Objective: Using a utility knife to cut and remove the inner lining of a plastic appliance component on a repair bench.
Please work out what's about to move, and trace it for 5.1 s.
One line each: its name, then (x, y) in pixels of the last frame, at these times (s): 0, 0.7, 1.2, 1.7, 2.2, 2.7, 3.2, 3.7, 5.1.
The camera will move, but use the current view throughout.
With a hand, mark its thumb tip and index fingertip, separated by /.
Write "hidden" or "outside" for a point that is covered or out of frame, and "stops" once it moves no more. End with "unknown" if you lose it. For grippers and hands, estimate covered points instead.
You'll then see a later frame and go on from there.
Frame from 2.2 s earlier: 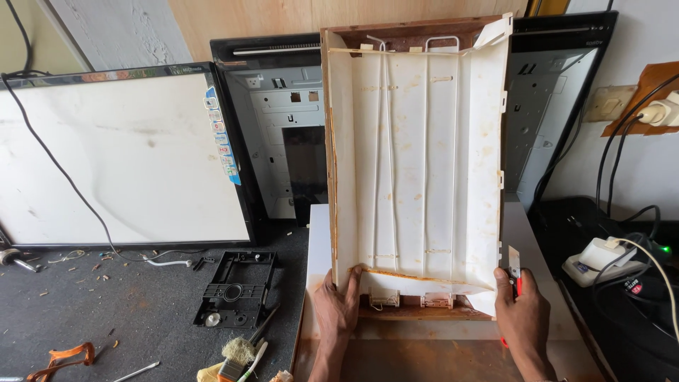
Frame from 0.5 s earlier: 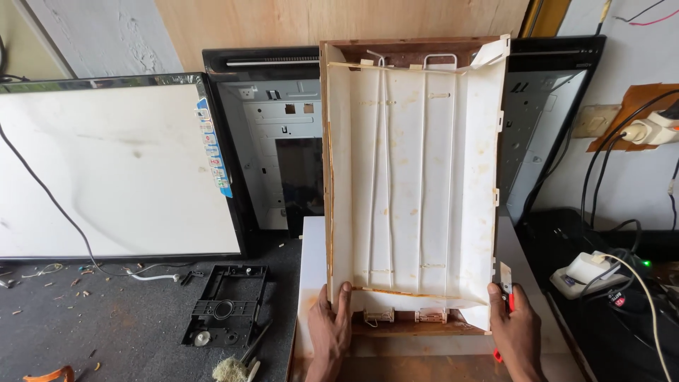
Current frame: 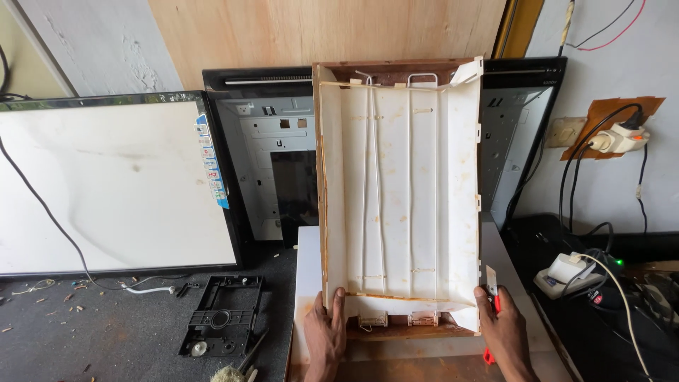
red utility knife: (495, 306) (493, 305) (495, 305) (516, 317) (506, 367) (508, 358) (514, 352) (509, 354) (503, 352)
left hand: (339, 290)/(340, 310) (340, 291)/(337, 312) (342, 291)/(339, 311) (356, 295)/(335, 304) (353, 290)/(329, 301) (352, 290)/(335, 309) (353, 292)/(332, 308) stops
right hand: (478, 289)/(485, 309) (477, 290)/(491, 311) (478, 291)/(491, 311) (494, 298)/(501, 305) (469, 360)/(454, 343) (487, 361)/(457, 345) (494, 355)/(467, 344) (483, 360)/(467, 355) (483, 360)/(457, 345)

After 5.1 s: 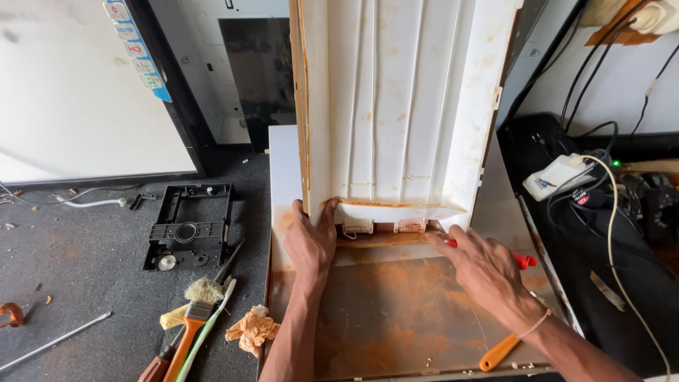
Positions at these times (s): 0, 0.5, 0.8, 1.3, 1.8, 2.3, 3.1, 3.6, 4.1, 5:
red utility knife: (484, 250) (491, 257) (486, 264) (490, 269) (491, 265) (493, 268) (487, 266) (491, 261) (492, 255) (491, 252)
right hand: (463, 258)/(438, 245) (473, 258)/(440, 234) (472, 265)/(436, 236) (478, 266)/(447, 237) (475, 268)/(445, 236) (477, 265)/(446, 237) (475, 267)/(438, 239) (479, 264)/(444, 232) (474, 253)/(443, 228) (475, 251)/(443, 226)

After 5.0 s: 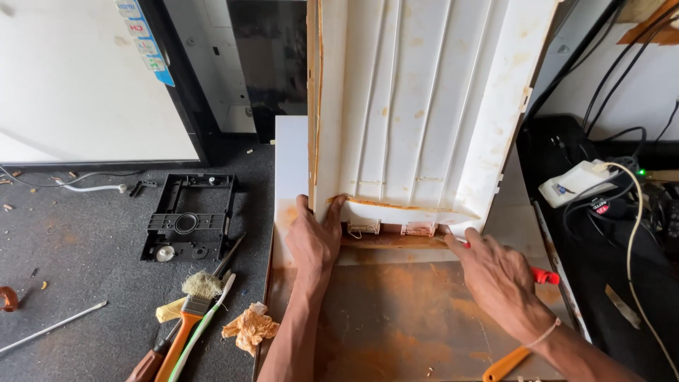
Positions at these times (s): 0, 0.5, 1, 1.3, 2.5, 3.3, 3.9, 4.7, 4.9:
red utility knife: (502, 259) (508, 261) (504, 260) (500, 263) (508, 259) (504, 277) (500, 285) (501, 284) (503, 280)
right hand: (485, 257)/(453, 229) (485, 261)/(455, 228) (486, 258)/(459, 231) (488, 258)/(454, 229) (490, 263)/(457, 233) (492, 279)/(452, 243) (480, 280)/(453, 246) (484, 283)/(453, 246) (485, 277)/(451, 236)

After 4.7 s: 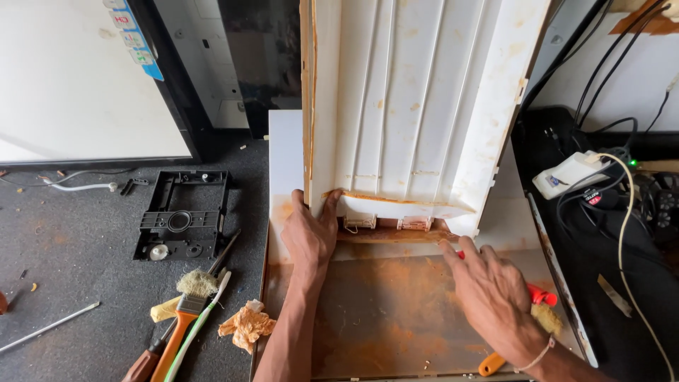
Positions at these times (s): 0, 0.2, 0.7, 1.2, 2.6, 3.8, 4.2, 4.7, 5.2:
red utility knife: (498, 275) (500, 271) (499, 272) (500, 269) (508, 266) (503, 259) (499, 253) (500, 260) (493, 274)
right hand: (481, 275)/(449, 239) (482, 269)/(447, 229) (480, 274)/(450, 238) (487, 268)/(451, 235) (490, 267)/(460, 235) (486, 260)/(456, 227) (469, 259)/(454, 243) (483, 263)/(451, 227) (472, 276)/(442, 238)

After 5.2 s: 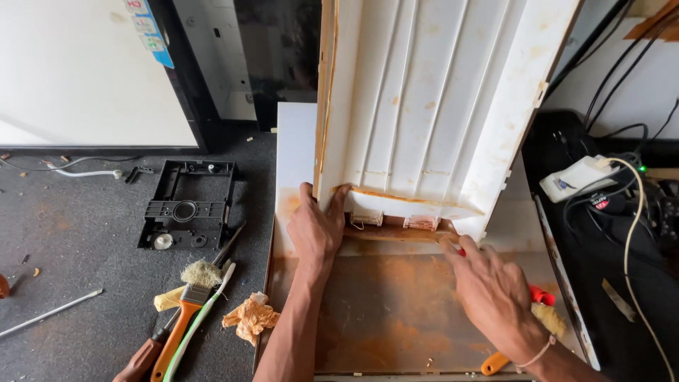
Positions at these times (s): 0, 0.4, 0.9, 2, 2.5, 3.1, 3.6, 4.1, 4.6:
red utility knife: (498, 274) (500, 263) (500, 267) (491, 272) (467, 295) (462, 309) stops
right hand: (476, 275)/(448, 236) (484, 259)/(457, 229) (479, 267)/(454, 233) (465, 270)/(443, 232) (454, 282)/(451, 254) (453, 310)/(464, 278) (456, 313)/(468, 284) (457, 310)/(466, 281) (454, 307)/(463, 278)

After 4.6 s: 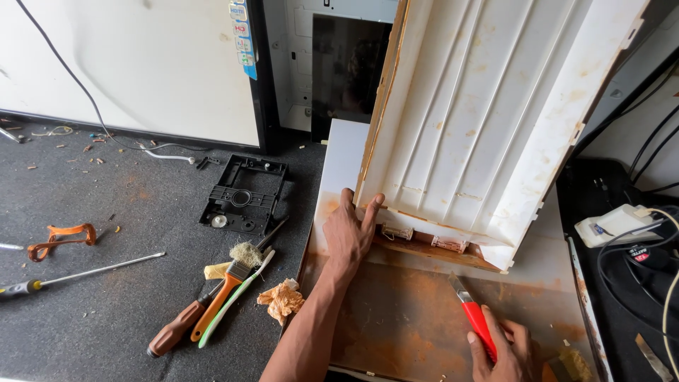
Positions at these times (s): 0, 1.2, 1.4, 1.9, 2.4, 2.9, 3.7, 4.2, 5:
rusty metal tray with white plastic lining and thin tubes: (477, 115) (495, 97) (487, 100) (468, 88) (439, 75) (450, 87) (455, 90) (447, 95) (447, 95)
red utility knife: (482, 331) (485, 319) (485, 319) (485, 319) (485, 319) (485, 319) (485, 319) (485, 319) (491, 314)
left hand: (380, 198)/(353, 210) (372, 193)/(360, 207) (368, 192)/(358, 208) (357, 192)/(350, 210) (350, 187)/(343, 201) (350, 180)/(344, 187) (355, 162)/(352, 182) (352, 164)/(351, 184) (360, 169)/(347, 183)
right hand: (473, 335)/(485, 307) (521, 209)/(530, 202) (517, 205)/(516, 204) (514, 197)/(513, 201) (499, 182)/(498, 183) (500, 185)/(501, 190) (502, 182)/(520, 179) (505, 200)/(546, 180) (476, 313)/(495, 281)

